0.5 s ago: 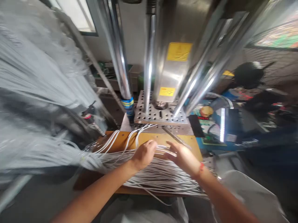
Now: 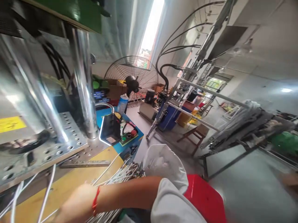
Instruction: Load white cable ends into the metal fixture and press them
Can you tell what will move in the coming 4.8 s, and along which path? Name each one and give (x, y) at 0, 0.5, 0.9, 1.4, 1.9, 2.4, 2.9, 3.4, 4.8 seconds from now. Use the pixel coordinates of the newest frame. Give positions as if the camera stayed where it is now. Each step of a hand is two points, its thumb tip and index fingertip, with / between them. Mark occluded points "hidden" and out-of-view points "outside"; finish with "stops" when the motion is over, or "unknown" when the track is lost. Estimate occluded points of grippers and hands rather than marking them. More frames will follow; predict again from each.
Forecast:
metal fixture bar: (85, 164) (85, 164) (85, 164) (85, 164) (79, 164) (83, 167) (83, 172) stops
right hand: (58, 222)/(66, 219) (71, 193)/(57, 192) (74, 181)/(61, 174) (67, 181)/(68, 180) (78, 175)/(77, 168) (85, 176)/(85, 173) (83, 182)/(81, 175) stops

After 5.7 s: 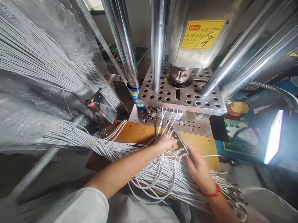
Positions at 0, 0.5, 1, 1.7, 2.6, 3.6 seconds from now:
metal fixture bar: (181, 142) (181, 143) (182, 144) (183, 149) stops
left hand: (178, 141)/(174, 146) (177, 142)/(175, 146) (179, 147)/(179, 148) (178, 148)/(178, 151) (176, 144)/(177, 147) (176, 145)/(178, 147)
right hand: (187, 156)/(186, 146) (187, 156)/(186, 146) (188, 162)/(186, 149) (188, 166)/(187, 153) (192, 165)/(191, 153) (191, 165)/(190, 153)

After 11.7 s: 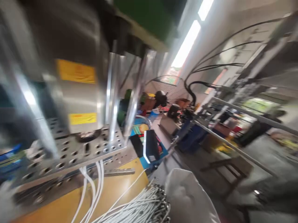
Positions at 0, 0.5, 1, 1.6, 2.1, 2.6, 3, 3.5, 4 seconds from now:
small bunch of white cables: hidden hidden (104, 222) (94, 217) (89, 213) outside outside outside outside

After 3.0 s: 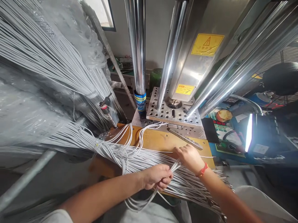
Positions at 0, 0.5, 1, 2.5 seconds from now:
metal fixture bar: (185, 139) (185, 139) (185, 139) (176, 141)
small bunch of white cables: (161, 183) (161, 180) (163, 181) (164, 176)
left hand: (177, 169)/(173, 175) (177, 162)/(176, 168) (182, 167)/(180, 172) (178, 152)/(177, 156)
right hand: (176, 154)/(174, 154) (181, 151)/(173, 145) (174, 150)/(166, 147) (183, 153)/(181, 147)

